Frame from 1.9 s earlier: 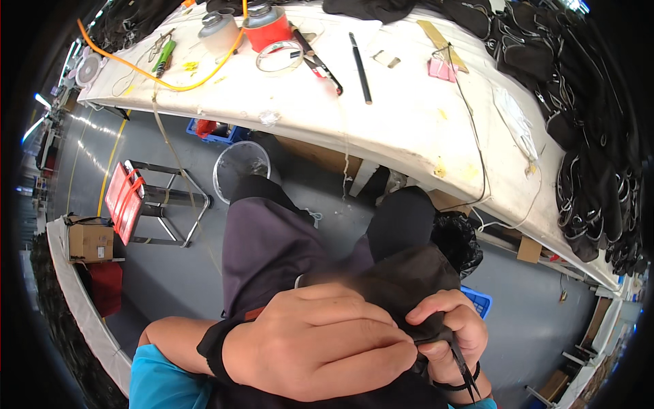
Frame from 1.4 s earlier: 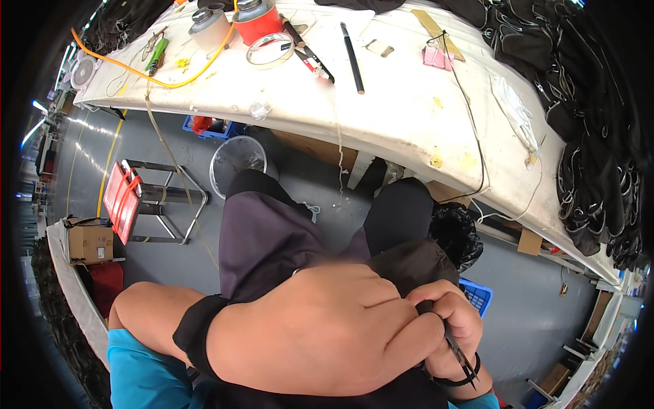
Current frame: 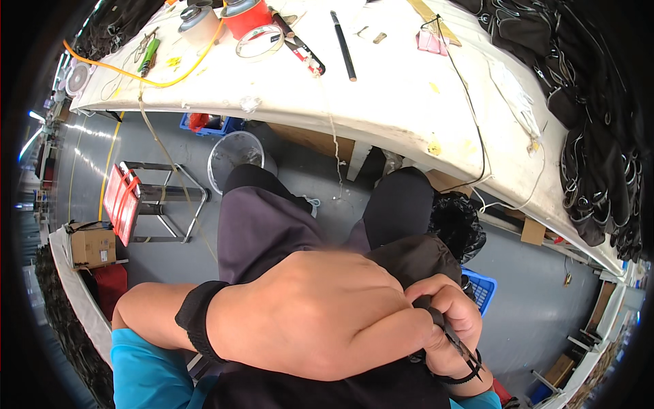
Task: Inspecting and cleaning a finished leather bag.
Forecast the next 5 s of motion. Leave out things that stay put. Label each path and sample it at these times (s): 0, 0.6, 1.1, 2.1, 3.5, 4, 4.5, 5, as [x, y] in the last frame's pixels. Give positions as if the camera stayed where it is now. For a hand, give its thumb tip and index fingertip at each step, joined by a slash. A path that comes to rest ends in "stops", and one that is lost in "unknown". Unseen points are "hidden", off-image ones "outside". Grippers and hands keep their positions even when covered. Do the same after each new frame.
dark brown zippered bag: [414, 271] [412, 267] [408, 279] [385, 272] [366, 300] [350, 304] [349, 291] [360, 293]
black thread snips: [458, 346] [461, 342] [460, 347] [447, 363] [432, 382] [451, 378] [464, 346] [477, 355]
left hand: [393, 333]/[400, 318] [402, 320]/[416, 307] [382, 330]/[377, 321] [392, 345]/[398, 331] [320, 369]/[329, 305] [373, 353]/[395, 312] [361, 358]/[390, 317] [390, 344]/[418, 291]
right hand: [408, 331]/[426, 321] [404, 326]/[424, 317] [403, 336]/[431, 323] [390, 350]/[421, 333] [382, 363]/[411, 339] [421, 338]/[410, 341] [428, 314]/[420, 310] [426, 379]/[477, 309]

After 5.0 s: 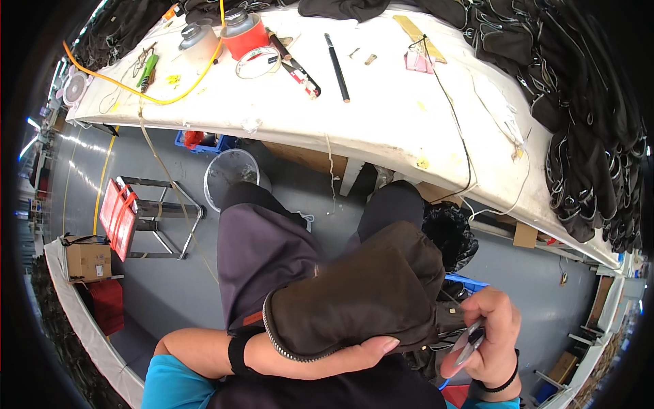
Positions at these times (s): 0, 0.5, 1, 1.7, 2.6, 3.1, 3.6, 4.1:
dark brown zippered bag: [358, 297] [369, 291] [367, 280] [358, 283] [356, 288] [360, 286] stops
black thread snips: [470, 346] [484, 136] [478, 131] stops
awl with clear handle: [520, 148] [520, 148] [536, 160] [512, 338] [480, 380] [500, 352] [510, 325] [514, 333]
left hand: [388, 341]/[410, 292] [374, 341]/[388, 296] [393, 310]/[409, 271] [407, 334]/[418, 296] [399, 339]/[407, 309] [401, 336]/[407, 307] [407, 338]/[417, 317] [408, 339]/[416, 314]
right hand: [425, 374]/[468, 307] [490, 153]/[493, 143] [540, 163]/[540, 154] [489, 355]/[492, 327] [447, 389]/[465, 353] [456, 361]/[470, 334] [475, 350]/[471, 322] [478, 353]/[478, 323]

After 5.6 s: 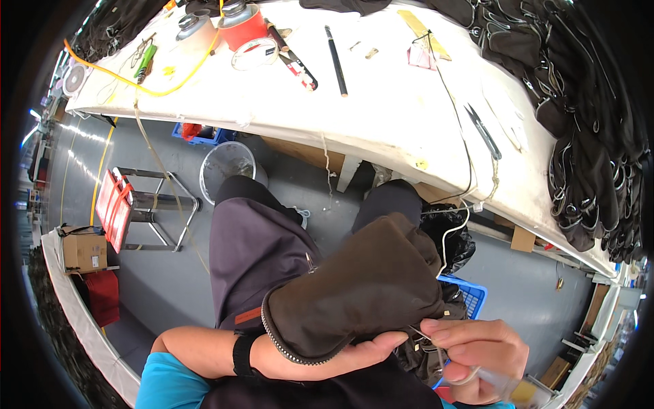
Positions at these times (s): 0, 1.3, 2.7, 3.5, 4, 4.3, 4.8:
dark brown zippered bag: [356, 288] [353, 291] [357, 297] [350, 282] [344, 282] [346, 285] [347, 289]
awl with clear handle: [496, 379] [462, 394] [486, 386] [547, 288] [524, 329] [510, 362] [497, 369]
left hand: [406, 343]/[414, 318] [403, 340]/[413, 312] [407, 348]/[415, 320] [387, 341]/[417, 293] [382, 329]/[413, 288] [388, 333]/[417, 293] [392, 332]/[398, 309]
right hand: [450, 376]/[459, 346] [427, 376]/[439, 355] [441, 376]/[455, 354] [540, 287]/[524, 280] [496, 341]/[489, 318] [460, 376]/[471, 342] [442, 382]/[462, 345]

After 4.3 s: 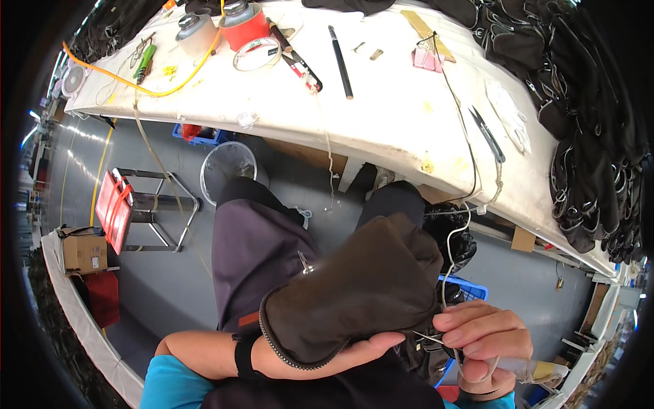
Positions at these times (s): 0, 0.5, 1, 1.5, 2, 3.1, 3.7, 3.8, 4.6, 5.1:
dark brown zippered bag: [353, 290] [354, 295] [354, 274] [326, 292] [282, 326] [298, 317] [304, 312] [310, 313] [333, 309] [340, 301]
awl with clear handle: [513, 365] [501, 372] [551, 292] [519, 173] stops
left hand: [394, 337]/[423, 298] [398, 336]/[404, 314] [385, 325]/[403, 282] [285, 301]/[317, 243] [237, 375]/[272, 291] [285, 356]/[279, 350] [268, 353]/[256, 331] [254, 354]/[242, 331] [335, 371]/[339, 346] [344, 358]/[355, 356]
right hand: [466, 380]/[476, 346] [449, 385]/[467, 349] [519, 300]/[516, 281] [531, 168]/[526, 148] [372, 325]/[385, 212] [302, 365]/[325, 351] [343, 362]/[347, 332] [374, 352]/[383, 314] [366, 371]/[380, 362] [367, 365]/[374, 354]

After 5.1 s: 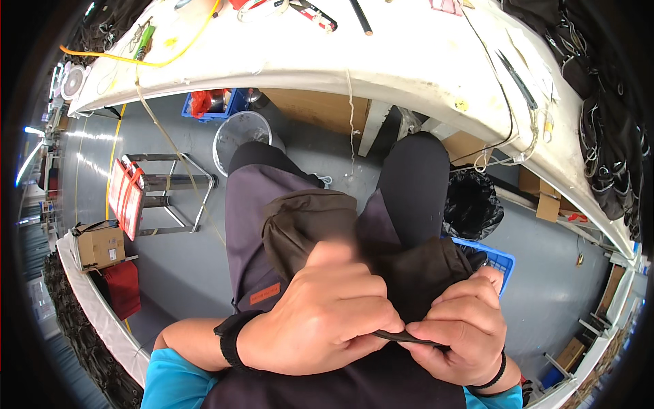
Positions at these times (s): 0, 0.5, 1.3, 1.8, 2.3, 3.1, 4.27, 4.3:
dark brown zippered bag: [373, 261] [383, 252] [391, 250] [388, 253] [382, 255] [393, 227] [381, 267] [381, 267]
left hand: [378, 331]/[393, 329] [403, 335]/[409, 325] [394, 326]/[398, 315] [374, 318]/[399, 317] [341, 293]/[319, 288] [350, 278]/[368, 252] [312, 274]/[370, 244] [311, 273]/[370, 243]
right hand: [406, 339]/[416, 325] [416, 325]/[426, 315] [415, 319]/[428, 308] [413, 320]/[423, 309] [413, 317]/[427, 306] [458, 235]/[457, 228] [496, 287]/[489, 290] [511, 281]/[499, 285]

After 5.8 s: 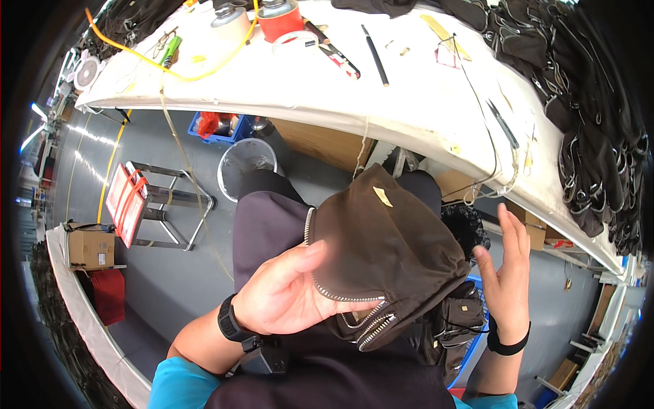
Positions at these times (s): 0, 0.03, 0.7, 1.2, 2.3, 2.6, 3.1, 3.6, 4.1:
dark brown zippered bag: [386, 256] [384, 256] [330, 303] [327, 300] [355, 306] [364, 288] stops
awl with clear handle: [529, 158] [529, 158] [529, 158] [529, 158] [529, 158] [529, 158] [529, 158] [575, 215] [500, 341]
left hand: [317, 244]/[363, 229] [315, 245]/[361, 229] [258, 344]/[288, 330] [228, 275]/[244, 248] [362, 360]/[379, 342] [377, 348]/[392, 329] [383, 325]/[385, 310] [390, 341]/[395, 326] [395, 351]/[402, 335]
right hand: [487, 247]/[496, 219] [487, 247]/[498, 215] [399, 238]/[355, 199] [395, 277]/[399, 286] [411, 359]/[426, 348] [401, 343]/[420, 332] [525, 192]/[525, 185] [558, 194]/[561, 195] [438, 361]/[460, 342]

